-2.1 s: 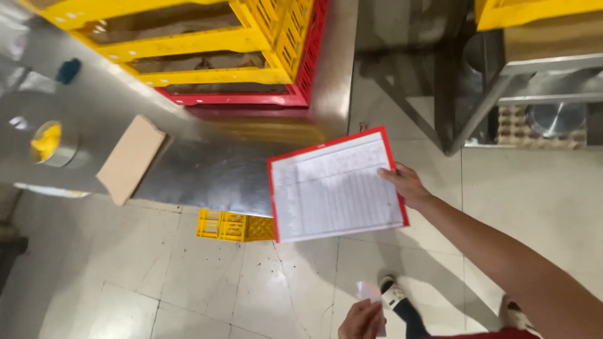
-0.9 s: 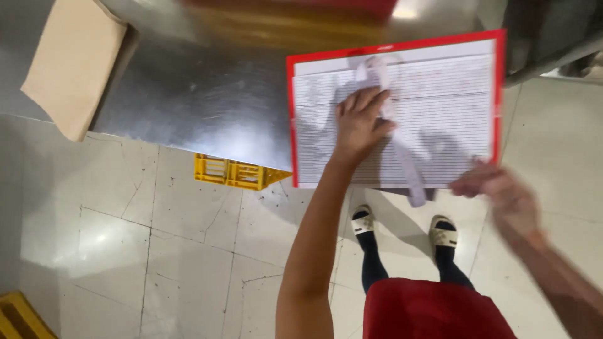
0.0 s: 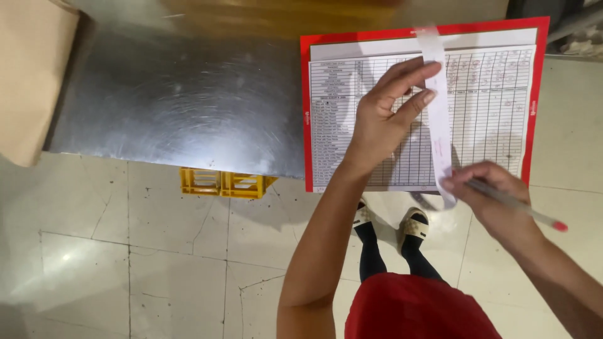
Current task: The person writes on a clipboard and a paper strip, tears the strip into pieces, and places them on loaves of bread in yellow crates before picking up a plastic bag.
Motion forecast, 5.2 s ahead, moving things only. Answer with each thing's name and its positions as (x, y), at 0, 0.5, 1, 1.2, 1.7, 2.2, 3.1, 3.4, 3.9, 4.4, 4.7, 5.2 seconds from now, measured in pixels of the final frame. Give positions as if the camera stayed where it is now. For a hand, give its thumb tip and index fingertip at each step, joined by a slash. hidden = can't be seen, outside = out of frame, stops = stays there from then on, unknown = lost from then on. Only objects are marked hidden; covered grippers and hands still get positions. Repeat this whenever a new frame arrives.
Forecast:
white paper label strip: (439, 118) (443, 127) (431, 134) (429, 133) (425, 134) (424, 136) (427, 131) stops
red ballpoint pen: (511, 201) (518, 212) (500, 128) (491, 108) (486, 113) (490, 115) (494, 108) (492, 91) (483, 96) (486, 97) (491, 95) (493, 92)
left hand: (434, 97)/(436, 72) (436, 105)/(438, 67) (422, 133)/(407, 79) (421, 133)/(408, 78) (423, 136)/(409, 79) (423, 137)/(410, 79) (424, 135)/(412, 75) (424, 135)/(412, 76) (424, 139)/(415, 81) stops
right hand: (451, 184)/(456, 181) (461, 196)/(464, 192) (456, 106)/(452, 118) (445, 92)/(444, 114) (449, 95)/(444, 115) (455, 97)/(451, 111) (464, 89)/(459, 114) (469, 72)/(460, 97) (448, 78)/(444, 100) (452, 80)/(448, 104) (459, 78)/(454, 102) (462, 75)/(459, 101)

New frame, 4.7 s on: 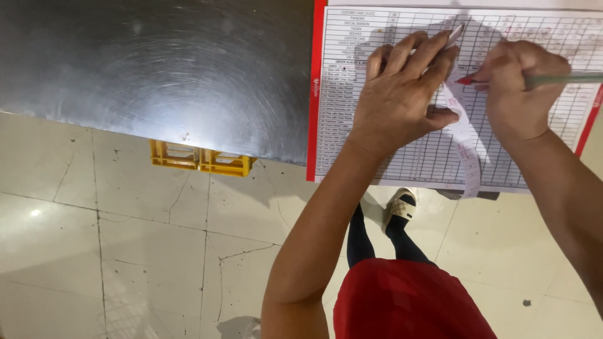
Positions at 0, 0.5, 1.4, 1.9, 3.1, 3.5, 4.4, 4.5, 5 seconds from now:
white paper label strip: (459, 119) (460, 119) (458, 122) (458, 123) (452, 119) (452, 122) (452, 123) (451, 125) (446, 121)
red ballpoint pen: (537, 80) (539, 77) (530, 75) (532, 78) (547, 53) (549, 32) (514, 43) (515, 44) (550, 19)
left hand: (451, 127)/(451, 57) (450, 127)/(450, 57) (454, 124)/(451, 53) (453, 124)/(450, 53) (453, 125)/(435, 46) (449, 127)/(441, 72) (451, 123)/(442, 81) (452, 123)/(441, 80) (442, 110)/(430, 69)
right hand: (503, 56)/(489, 85) (505, 53)/(494, 85) (487, 52)/(475, 76) (493, 57)/(477, 74) (520, 34)/(516, 46) (525, 6)/(494, 45) (464, 17)/(460, 50) (465, 18)/(459, 50) outside/(526, 39)

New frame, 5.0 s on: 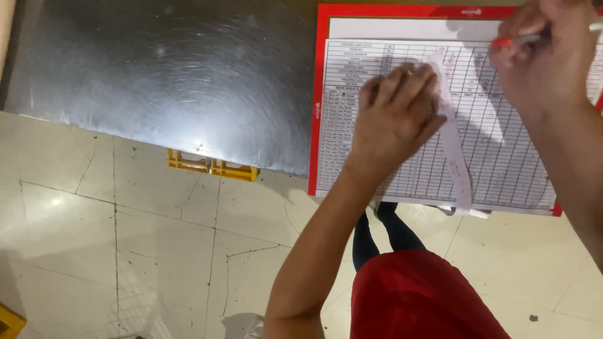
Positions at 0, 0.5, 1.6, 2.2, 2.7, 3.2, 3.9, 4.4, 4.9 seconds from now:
white paper label strip: (449, 134) (455, 123) (460, 116) (457, 114) (459, 115) (458, 116) (467, 121) (464, 116) (458, 115)
red ballpoint pen: (561, 32) (545, 172) (550, 148) (540, 142) (536, 145) (546, 135) (505, 134) (547, 149) (542, 149)
left hand: (446, 122)/(434, 81) (449, 93)/(441, 60) (457, 130)/(454, 88) (459, 155)/(454, 88) (460, 156)/(455, 89) (460, 156)/(452, 91) (466, 158)/(459, 88) (467, 158)/(456, 81) (459, 159)/(450, 80)
right hand: (553, 10)/(536, 52) (505, 139)/(491, 165) (514, 115)/(498, 140) (490, 111)/(486, 140) (493, 113)/(493, 132) (499, 111)/(488, 134) (470, 120)/(465, 126) (498, 118)/(494, 143) (502, 116)/(496, 143)

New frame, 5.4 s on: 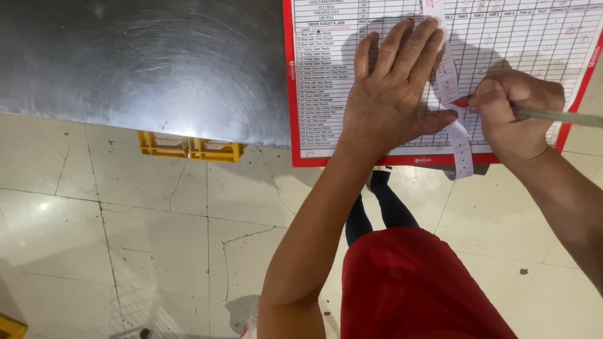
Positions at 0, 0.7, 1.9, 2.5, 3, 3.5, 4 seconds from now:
white paper label strip: (446, 75) (447, 75) (450, 79) (447, 80) (447, 64) (447, 68) (459, 86)
red ballpoint pen: (532, 112) (533, 112) (540, 96) (530, 86) (542, 95) (573, 101) (542, 134)
left hand: (452, 119)/(437, 36) (452, 121)/(437, 34) (455, 123)/(439, 32) (450, 124)/(438, 32) (443, 100)/(434, 30) (453, 98)/(428, 25) (459, 73)/(436, 8)
right hand: (489, 80)/(482, 103) (492, 80)/(490, 106) (515, 65)/(505, 96) (489, 54)/(477, 80) (507, 79)/(495, 84) (561, 74)/(516, 99) (501, 104)/(490, 131)

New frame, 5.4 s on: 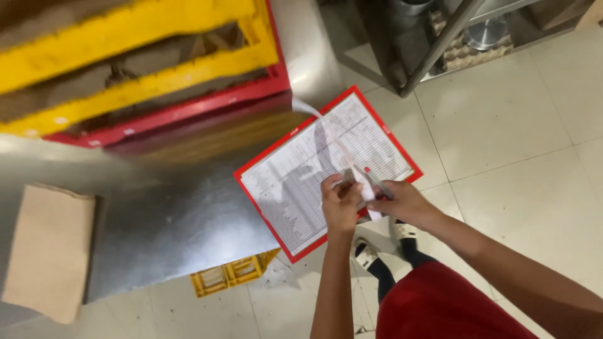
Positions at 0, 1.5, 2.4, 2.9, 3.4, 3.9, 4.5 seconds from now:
white paper label strip: (347, 155) outside outside outside outside outside outside
red ballpoint pen: (379, 184) outside outside outside outside outside outside
left hand: (357, 186)/(343, 175) outside outside outside outside outside outside
right hand: (369, 206)/(370, 200) outside outside outside outside outside outside

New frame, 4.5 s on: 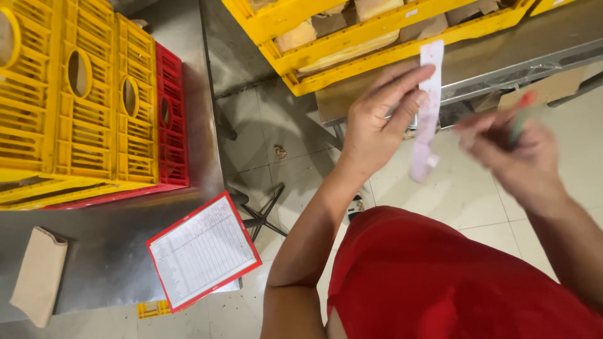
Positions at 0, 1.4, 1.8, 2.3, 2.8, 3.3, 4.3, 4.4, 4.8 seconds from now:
white paper label strip: (428, 108) (369, 151) (366, 149) (364, 144) (365, 138) (370, 132) (360, 118) (359, 115) (349, 128)
red ballpoint pen: (519, 119) (445, 81) (453, 72) (483, 62) (469, 48) (452, 75) (403, 115) (403, 113) (404, 74)
small torn white label: hidden (396, 92) (431, 51) (436, 47) (428, 50) (423, 47) (404, 36) stops
small torn white label: hidden hidden hidden hidden hidden hidden hidden (368, 121) (372, 86)
left hand: (420, 97)/(426, 77) (366, 151)/(370, 144) (364, 149)/(367, 143) (360, 146)/(365, 138) (362, 139)/(367, 132) (361, 113)/(367, 111) (363, 130)/(359, 101) (360, 126)/(353, 99) (349, 127)/(347, 106)
right hand: (468, 142)/(479, 135) (412, 99)/(411, 97) (434, 62)/(435, 64) (439, 54)/(446, 56) (431, 52)/(449, 50) (424, 72)/(425, 86) (373, 124)/(374, 119) (377, 120)/(379, 116) (377, 81)/(397, 77)

